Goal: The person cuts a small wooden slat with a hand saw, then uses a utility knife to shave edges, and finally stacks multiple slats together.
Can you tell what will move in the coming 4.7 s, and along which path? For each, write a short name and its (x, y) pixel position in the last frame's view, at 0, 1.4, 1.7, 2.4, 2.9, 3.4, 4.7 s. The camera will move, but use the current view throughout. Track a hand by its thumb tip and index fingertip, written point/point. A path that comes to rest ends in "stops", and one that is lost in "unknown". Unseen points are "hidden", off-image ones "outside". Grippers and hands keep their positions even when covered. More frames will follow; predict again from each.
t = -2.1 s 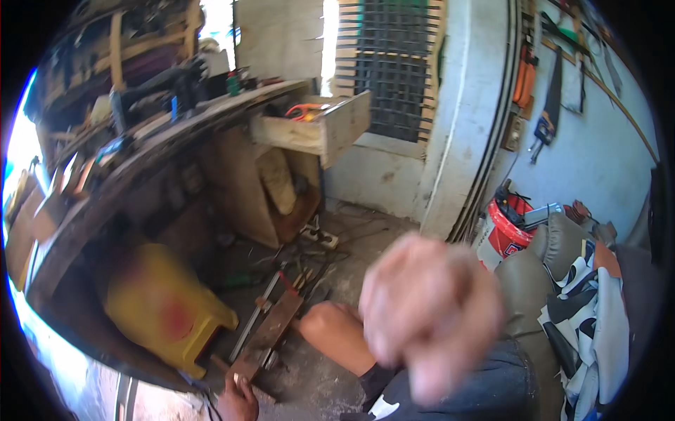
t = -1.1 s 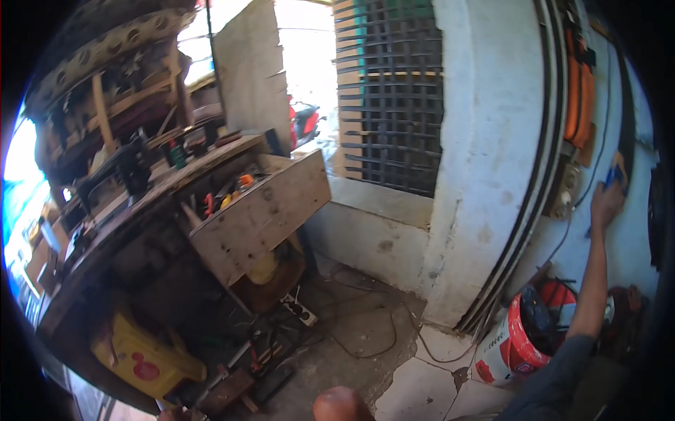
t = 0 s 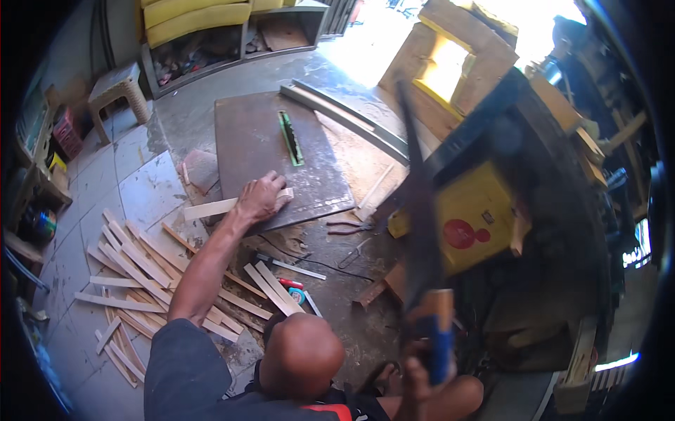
hand saw with blue handle: (424, 242) (310, 259) (314, 261) (310, 257) (313, 264) (312, 262) (319, 275)
left hand: (291, 198)/(283, 186) (274, 205)/(278, 197) (272, 202)/(276, 195) (273, 203)/(277, 195) (272, 201)/(275, 194) (268, 197)/(269, 191) (272, 198)/(275, 193)
right hand: (409, 363)/(424, 346) (344, 342)/(344, 336) (349, 343)/(350, 337) (347, 341)/(348, 336) (349, 345)/(352, 341) (354, 346)/(353, 341) (352, 355)/(356, 353)

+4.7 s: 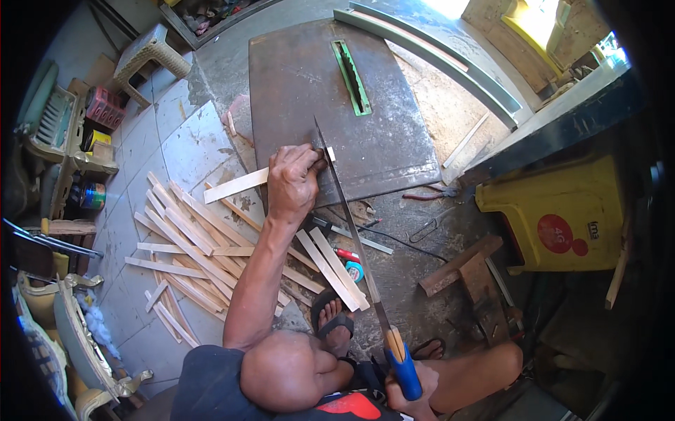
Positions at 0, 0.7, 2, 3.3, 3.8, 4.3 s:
hand saw with blue handle: (369, 276) (374, 291) (460, 222) (425, 235) (425, 235) (426, 224)
pale wooden slat with notched end: (268, 175) (272, 174) (262, 216) (275, 296) (261, 300) (238, 301)
short wooden slat: (326, 270) (326, 270) (326, 270) (326, 270) (334, 241) (352, 247)
short wooden slat: (339, 268) (339, 268) (339, 268) (339, 268) (339, 243) (362, 248)
left hand: (315, 161)/(319, 154) (317, 161)/(319, 152) (307, 187)/(301, 177) (269, 250)/(279, 248) (245, 251)/(255, 248) (208, 252)/(222, 248)
right hand: (389, 371)/(394, 370) (390, 374)/(393, 371) (439, 305)/(452, 293) (354, 266)/(359, 258) (347, 270)/(351, 249) (412, 243)/(427, 225)

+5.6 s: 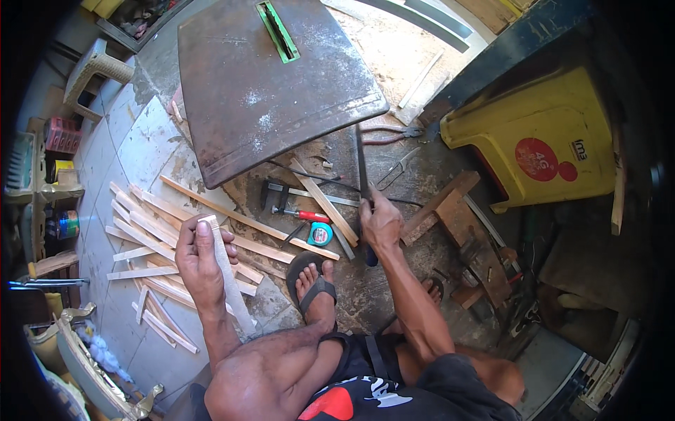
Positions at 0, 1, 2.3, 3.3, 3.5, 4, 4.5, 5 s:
hand saw with blue handle: (364, 187) (307, 199) stops
pale wooden slat with notched end: (228, 274) (240, 253) (258, 254) (256, 258) (256, 259) (255, 255) (250, 260) (255, 266)
small utility knife: (344, 243) (344, 196) (307, 233) (304, 238) (304, 237) (302, 228) (312, 214) (308, 230)
left hand: (202, 222)/(216, 220) (277, 233)/(267, 215) (301, 240)/(291, 227) (306, 256)/(288, 231) (305, 254)/(290, 232) (294, 232)/(283, 227) (289, 238)/(283, 225) (303, 248)/(290, 238)
right hand: (367, 198)/(373, 187) (350, 200)/(342, 197) (309, 245)/(317, 250) (306, 248)/(323, 254) (308, 248)/(327, 257) (303, 236)/(327, 238) (311, 232)/(311, 225) (314, 245)/(307, 235)

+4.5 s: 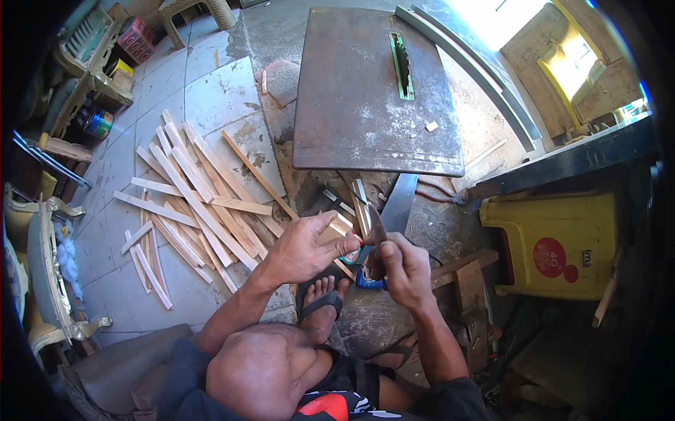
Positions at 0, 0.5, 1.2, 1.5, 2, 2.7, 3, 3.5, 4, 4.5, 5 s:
pale wooden slat with notched end: (308, 246) (311, 254) (291, 268) (299, 258) (305, 253) (312, 257) (319, 254) (308, 247) (303, 249) (298, 255) (298, 258)
small utility knife: (380, 232) (366, 243) (359, 246) (370, 233) (363, 255) (391, 237) (395, 242) (372, 249) (372, 250) stops
left hand: (361, 242)/(349, 230) (369, 255)/(350, 243) (373, 252)/(346, 257) (379, 248)/(357, 239) (377, 263)/(349, 239) (362, 262)/(357, 240) (367, 259)/(360, 231) (385, 256)/(351, 240) (385, 254)/(351, 243) (382, 259)/(351, 243) (380, 261)/(348, 241)
right hand: (376, 246)/(372, 240) (367, 258)/(366, 247) (360, 267)/(361, 261) (369, 254)/(367, 237) (368, 267)/(369, 273) (360, 251)/(363, 233) (376, 239)/(383, 214) (365, 260)/(366, 241) (359, 264)/(366, 249) (362, 273)/(367, 261) (363, 276)/(366, 262)

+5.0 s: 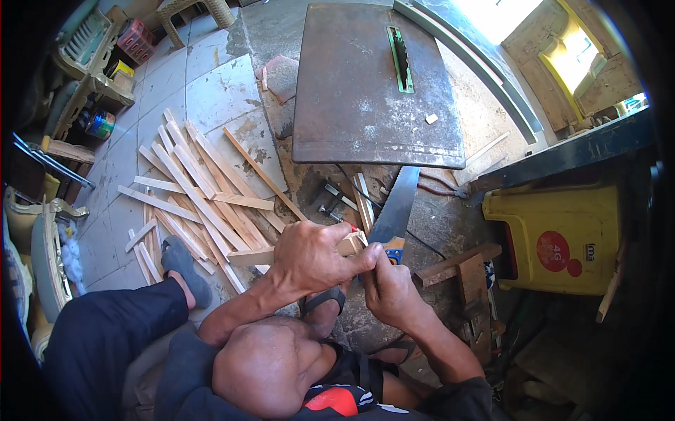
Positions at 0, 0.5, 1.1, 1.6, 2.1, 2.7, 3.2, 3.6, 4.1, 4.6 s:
pale wooden slat with notched end: (297, 252) (295, 251) (300, 249) (301, 247) (301, 255) (313, 251) (313, 246) (315, 248) (296, 254) (294, 253)
small utility knife: (368, 246) (367, 247) (369, 237) (365, 238) (362, 239) (365, 234) (378, 209) (362, 238) stops
left hand: (378, 253)/(348, 235) (378, 255)/(345, 237) (381, 241)/(341, 230) (377, 246)/(346, 226) (369, 241)/(343, 230) (377, 245)/(344, 230) (370, 238)/(340, 226) (372, 248)/(350, 227) (365, 240)/(341, 231) (366, 241)/(334, 233)
right hand: (362, 269)/(366, 256) (362, 269)/(365, 256) (367, 255)/(367, 238) (369, 253)/(364, 239) (368, 250)/(363, 234) (375, 248)/(374, 222) (376, 246)/(380, 209) (369, 254)/(367, 224) stops

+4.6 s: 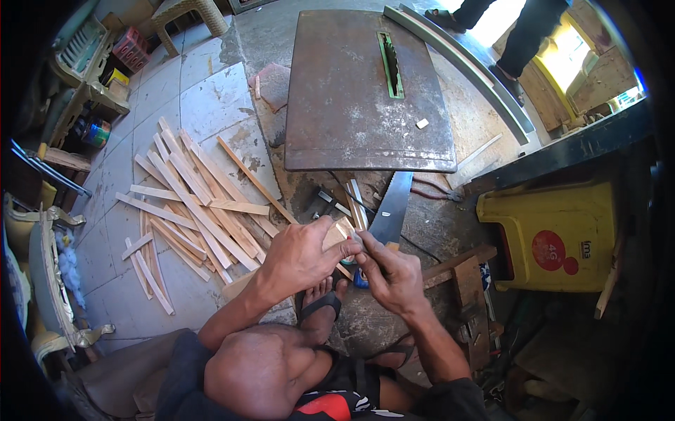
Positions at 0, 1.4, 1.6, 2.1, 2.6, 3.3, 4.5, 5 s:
small utility knife: (354, 241) (357, 250) (360, 255) (358, 250) (358, 246) (363, 248) (358, 251) (364, 245)
left hand: (359, 247)/(327, 239) (356, 257)/(331, 250) (359, 261)/(334, 252) (357, 258)/(329, 251) (355, 252)/(329, 252) (355, 242)/(333, 234) (369, 258)/(332, 246) (372, 252)/(336, 246)
right hand: (360, 257)/(360, 232) (365, 265)/(361, 240) (370, 266)/(362, 243) (366, 263)/(361, 240) (361, 259)/(360, 233) (366, 249)/(363, 231) (353, 267)/(356, 261) (355, 264)/(360, 258)

